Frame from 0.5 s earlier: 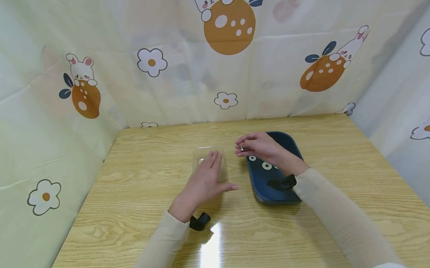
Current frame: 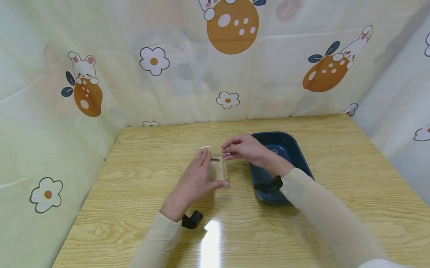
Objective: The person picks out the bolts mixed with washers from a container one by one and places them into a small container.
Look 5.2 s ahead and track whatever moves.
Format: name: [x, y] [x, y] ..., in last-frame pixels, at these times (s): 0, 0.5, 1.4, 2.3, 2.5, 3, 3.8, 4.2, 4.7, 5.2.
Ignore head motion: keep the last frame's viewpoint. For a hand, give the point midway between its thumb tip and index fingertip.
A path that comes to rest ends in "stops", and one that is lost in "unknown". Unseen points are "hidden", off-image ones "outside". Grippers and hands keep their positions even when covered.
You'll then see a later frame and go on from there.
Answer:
small silver bolt: [228, 153] [219, 158] [213, 161] [223, 164] stops
left hand: [226, 166] [217, 165] [211, 168] [213, 166] [217, 166] [227, 164] [249, 168] [262, 174] unknown
right hand: [230, 148] [221, 154] [216, 157] [221, 153] [227, 148] [247, 139] [268, 140] [266, 144] [262, 146] [259, 148]

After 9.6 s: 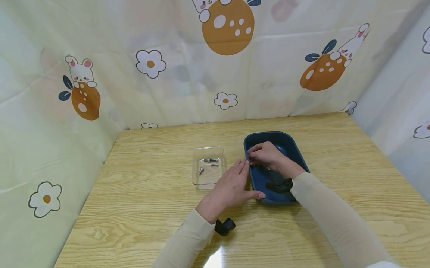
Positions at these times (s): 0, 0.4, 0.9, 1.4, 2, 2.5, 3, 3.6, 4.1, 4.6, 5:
silver bolt: [251, 159] [251, 159] [250, 152] [244, 150] [225, 154] [213, 160] [208, 165] [205, 184] stops
right hand: [254, 153] [254, 152] [254, 147] [247, 146] [232, 149] [220, 154] [215, 159] [214, 159] [216, 156] [229, 148] [242, 143]

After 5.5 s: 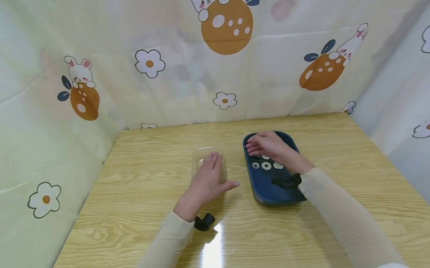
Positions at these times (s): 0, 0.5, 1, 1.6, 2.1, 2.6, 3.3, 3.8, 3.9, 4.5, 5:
silver bolt: [256, 156] [256, 156] [256, 156] [252, 159] [251, 160] [250, 160] [253, 157] [255, 155] [255, 154] [255, 152] [247, 151]
left hand: [236, 167] [247, 170] [260, 176] unknown
right hand: [255, 140] [264, 145] [263, 148] [256, 152] [255, 153] [254, 154] [256, 152] [257, 149] [258, 149] [257, 146] [249, 146]

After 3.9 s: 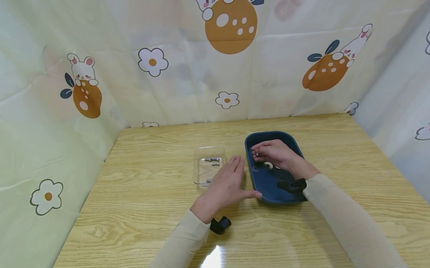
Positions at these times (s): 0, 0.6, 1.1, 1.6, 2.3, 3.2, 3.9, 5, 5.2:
silver bolt: [257, 154] [257, 151] [249, 151] [234, 153] [221, 159] [214, 164] [211, 165] [209, 174] [209, 174]
left hand: [257, 174] [248, 172] [236, 168] [226, 167] unknown
right hand: [260, 149] [259, 146] [251, 146] [237, 148] [222, 155] [215, 159] [216, 160] [226, 152] [231, 149]

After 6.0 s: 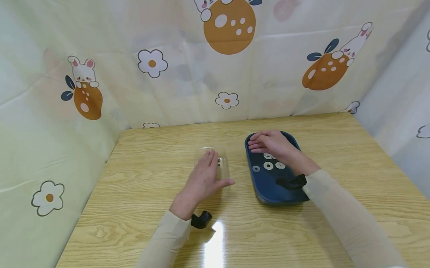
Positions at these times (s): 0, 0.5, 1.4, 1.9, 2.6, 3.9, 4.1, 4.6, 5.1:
short silver bolt: [258, 149] [258, 149] [258, 149] [250, 153] [250, 155] [253, 148] [251, 146] [241, 148] [230, 153]
left hand: [232, 165] [245, 168] unknown
right hand: [259, 138] [270, 139] [265, 142] [259, 146] [256, 150] [256, 142] [255, 140] [245, 141] [234, 146]

